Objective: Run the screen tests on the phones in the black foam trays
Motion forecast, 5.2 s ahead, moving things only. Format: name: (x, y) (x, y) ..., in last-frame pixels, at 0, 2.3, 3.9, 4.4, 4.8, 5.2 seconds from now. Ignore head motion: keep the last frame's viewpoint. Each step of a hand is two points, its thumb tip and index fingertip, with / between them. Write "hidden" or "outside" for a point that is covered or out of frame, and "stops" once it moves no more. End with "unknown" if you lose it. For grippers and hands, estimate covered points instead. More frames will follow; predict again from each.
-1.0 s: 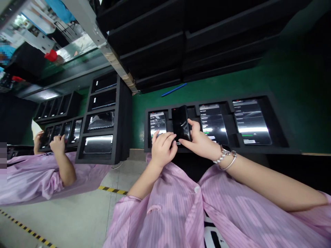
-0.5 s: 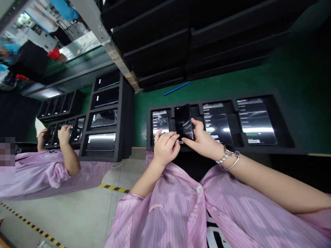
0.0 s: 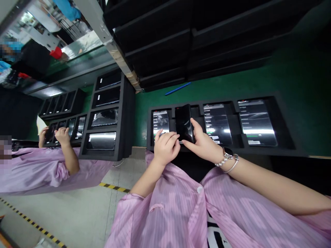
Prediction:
black smartphone with dark screen: (184, 123) (184, 132) hidden hidden hidden (184, 122)
left hand: (177, 140)/(181, 137) (132, 129)/(119, 119) (190, 155)/(186, 145) (190, 155)/(187, 146) (188, 153)/(184, 145) (183, 145)/(181, 136)

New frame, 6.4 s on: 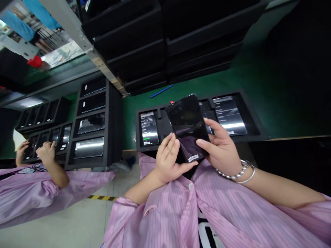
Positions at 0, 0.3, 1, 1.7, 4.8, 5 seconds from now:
black smartphone with dark screen: (188, 129) (190, 130) (191, 129) (202, 124) (78, 134) (78, 134)
left hand: (197, 164)/(178, 141) (200, 167)/(181, 143) (199, 166)/(181, 141) (205, 166)/(185, 141) (49, 144)/(57, 135) (54, 146)/(68, 134)
right hand: (196, 140)/(201, 120) (201, 141)/(205, 122) (201, 142)/(206, 121) (209, 143)/(219, 120) unknown

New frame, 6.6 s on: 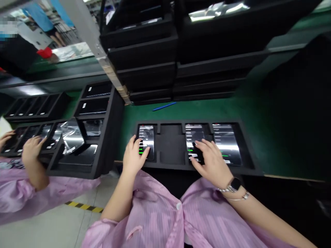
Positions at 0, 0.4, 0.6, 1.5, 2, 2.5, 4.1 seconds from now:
black smartphone with dark screen: (73, 136) (73, 136) (73, 136) (73, 136) (66, 136) (63, 135) (172, 144)
yellow-and-white sticker sheet: hidden hidden hidden hidden outside outside (272, 206)
left hand: (148, 147)/(142, 139) (148, 143)/(142, 135) (147, 143)/(142, 134) (147, 145)/(143, 137) (78, 138)/(63, 130) (70, 138)/(64, 135) (213, 189)/(201, 123)
right hand: (194, 157)/(195, 146) (195, 153)/(198, 140) (213, 150)/(218, 137) (232, 147)/(235, 141) (227, 148)/(226, 145) outside (214, 160)/(227, 144)

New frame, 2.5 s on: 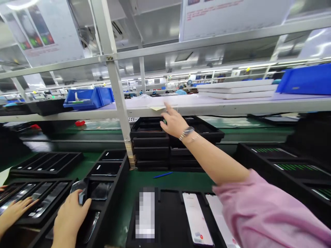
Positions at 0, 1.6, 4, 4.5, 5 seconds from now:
black smartphone with dark screen: (79, 191) (179, 220) (179, 220) (179, 220) (176, 214)
yellow-and-white sticker sheet: (157, 107) (231, 242) (144, 218) (173, 242) (242, 212)
left hand: (87, 195)/(81, 191) (209, 245)/(194, 190) (133, 235)/(141, 222) outside/(175, 245) (187, 236)/(175, 212)
right hand: (163, 122)/(162, 119) (205, 219)/(211, 207) unknown

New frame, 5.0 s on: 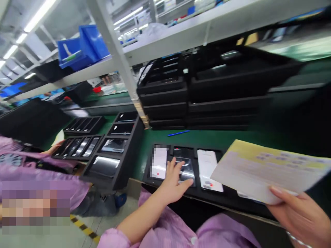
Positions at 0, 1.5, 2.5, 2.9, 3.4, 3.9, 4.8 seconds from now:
black smartphone with dark screen: (184, 164) (104, 165) (104, 165) (104, 165) hidden hidden hidden
yellow-and-white sticker sheet: (269, 171) (209, 165) (165, 52) stops
blue pen: (178, 133) (178, 133) (178, 133) (178, 133) (178, 133) (178, 133) (186, 139)
left hand: (191, 182)/(183, 163) (114, 180)/(117, 168) (152, 163)/(155, 154) (161, 189)/(164, 181) (165, 175)/(164, 166) (165, 172)/(163, 162) (163, 178)/(161, 165)
right hand: (264, 180)/(267, 163) (222, 172)/(218, 162) (193, 141)/(194, 130) (222, 207)/(217, 198) (233, 193)/(229, 182) (253, 194)/(252, 183) (188, 139)/(190, 137)

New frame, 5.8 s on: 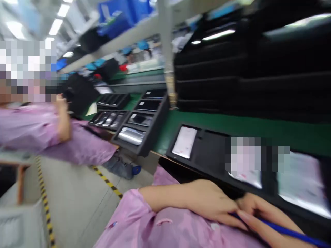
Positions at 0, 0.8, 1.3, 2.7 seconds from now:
blue pen: (279, 229) outside outside (204, 158)
blue pen cap: hidden (192, 150) (178, 145) (178, 155)
left hand: (245, 233)/(226, 213) (196, 152)/(194, 151) (183, 148)/(180, 145) (183, 158)/(179, 154)
right hand: (243, 212)/(255, 225) outside (305, 182)/(325, 198) (190, 154)/(195, 156)

